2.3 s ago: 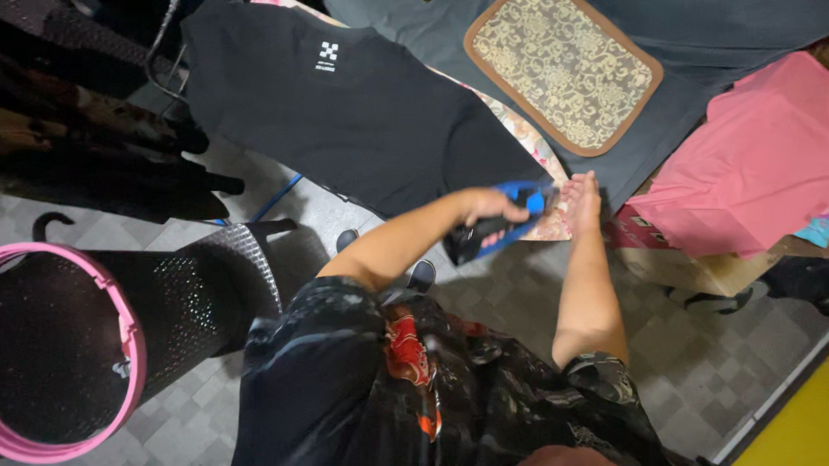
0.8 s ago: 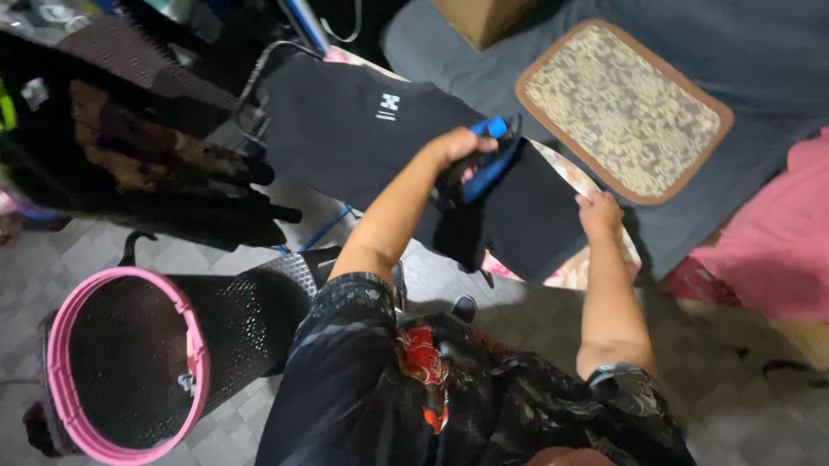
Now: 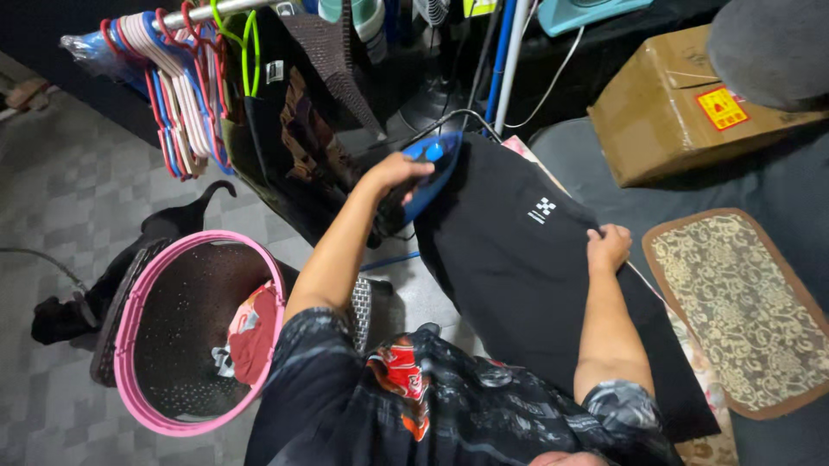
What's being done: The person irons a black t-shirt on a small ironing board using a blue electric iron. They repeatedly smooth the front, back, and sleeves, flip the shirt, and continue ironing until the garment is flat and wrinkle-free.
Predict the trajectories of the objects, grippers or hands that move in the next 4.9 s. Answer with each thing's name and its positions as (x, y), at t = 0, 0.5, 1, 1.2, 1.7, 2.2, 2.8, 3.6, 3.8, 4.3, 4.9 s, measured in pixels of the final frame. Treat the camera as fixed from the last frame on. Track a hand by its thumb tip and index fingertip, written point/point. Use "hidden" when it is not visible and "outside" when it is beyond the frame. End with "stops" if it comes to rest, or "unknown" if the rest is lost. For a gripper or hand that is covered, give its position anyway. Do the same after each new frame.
blue electric iron: (422, 179) (407, 144) (416, 144) (415, 134) (414, 113) stops
black t-shirt: (544, 272) (553, 282) (546, 282) (544, 273) (544, 258) (557, 247) (564, 227) (561, 227) (559, 229) (555, 271) (555, 278)
left hand: (432, 170)/(421, 179) (416, 132)/(406, 144) (427, 128)/(418, 141) (423, 109)/(407, 107) (428, 262)/(426, 246) (539, 196)/(539, 192) (550, 273)/(542, 263) (527, 236)/(524, 241) (506, 219)/(505, 225) (545, 267)/(554, 234) (555, 267)/(581, 252)
right hand: (587, 227)/(603, 222) (690, 302)/(711, 302) (553, 268)/(574, 255) (531, 269)/(551, 250) (512, 277)/(522, 260) (584, 296)/(547, 273) (583, 266)/(556, 254) (541, 252)/(533, 245) (576, 257)/(574, 246) (629, 245)/(619, 237) (620, 233)/(607, 226)

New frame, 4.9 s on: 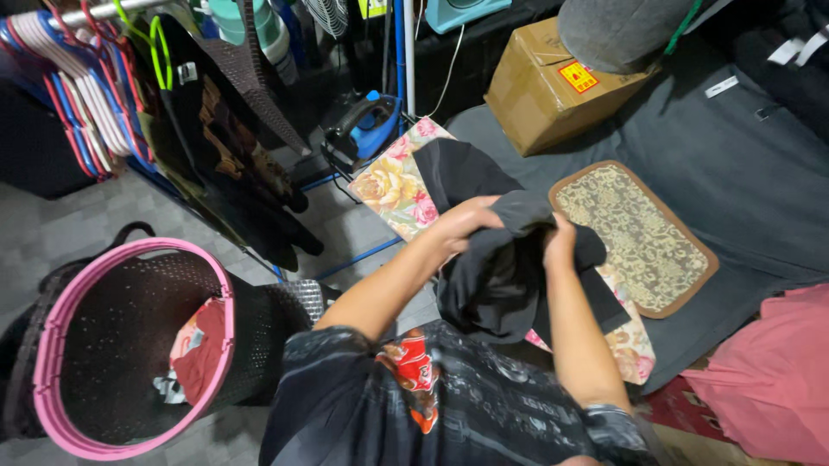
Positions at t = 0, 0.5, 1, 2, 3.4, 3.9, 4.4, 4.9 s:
black t-shirt: (505, 246) (534, 252) (496, 248) (548, 232) (523, 238) (526, 239) (526, 242) (506, 235)
left hand: (502, 225)/(522, 210) (457, 192)/(462, 184) (429, 208)/(444, 187) (472, 159)/(452, 128) (534, 220)/(539, 223) (514, 188)/(509, 185) (519, 205)/(529, 200) (511, 209)/(523, 202)
right hand: (555, 206)/(543, 202) (611, 255)/(647, 201) (587, 221)/(581, 206) (664, 231)/(637, 219) (587, 202)/(574, 202) (587, 231)/(582, 222) (470, 230)/(475, 216) (439, 272)/(441, 260)

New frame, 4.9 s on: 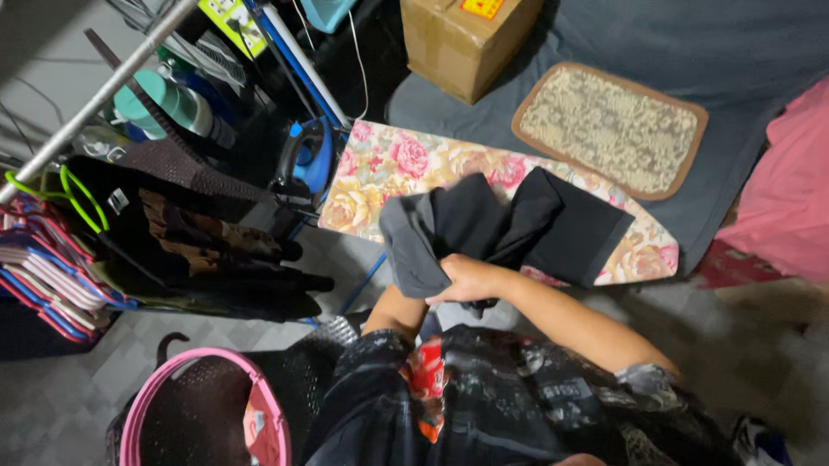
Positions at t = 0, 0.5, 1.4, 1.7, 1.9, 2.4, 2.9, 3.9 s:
black t-shirt: (486, 233) (500, 232) (483, 215) (470, 222) (518, 230) (476, 193) (488, 201) (507, 221)
left hand: (480, 201)/(489, 187) (481, 228)/(488, 215) (382, 207)/(367, 210) (402, 235)/(405, 247) (384, 217)/(387, 222) (424, 213)/(408, 202) (400, 204)/(381, 191) (466, 236)/(469, 219)
right hand: (435, 305)/(433, 290) (466, 266)/(466, 246) (557, 229)/(580, 224) (561, 242)/(553, 231) (647, 187)/(607, 177) (526, 177)/(527, 191) (568, 217)/(557, 220) (545, 255)/(546, 255)

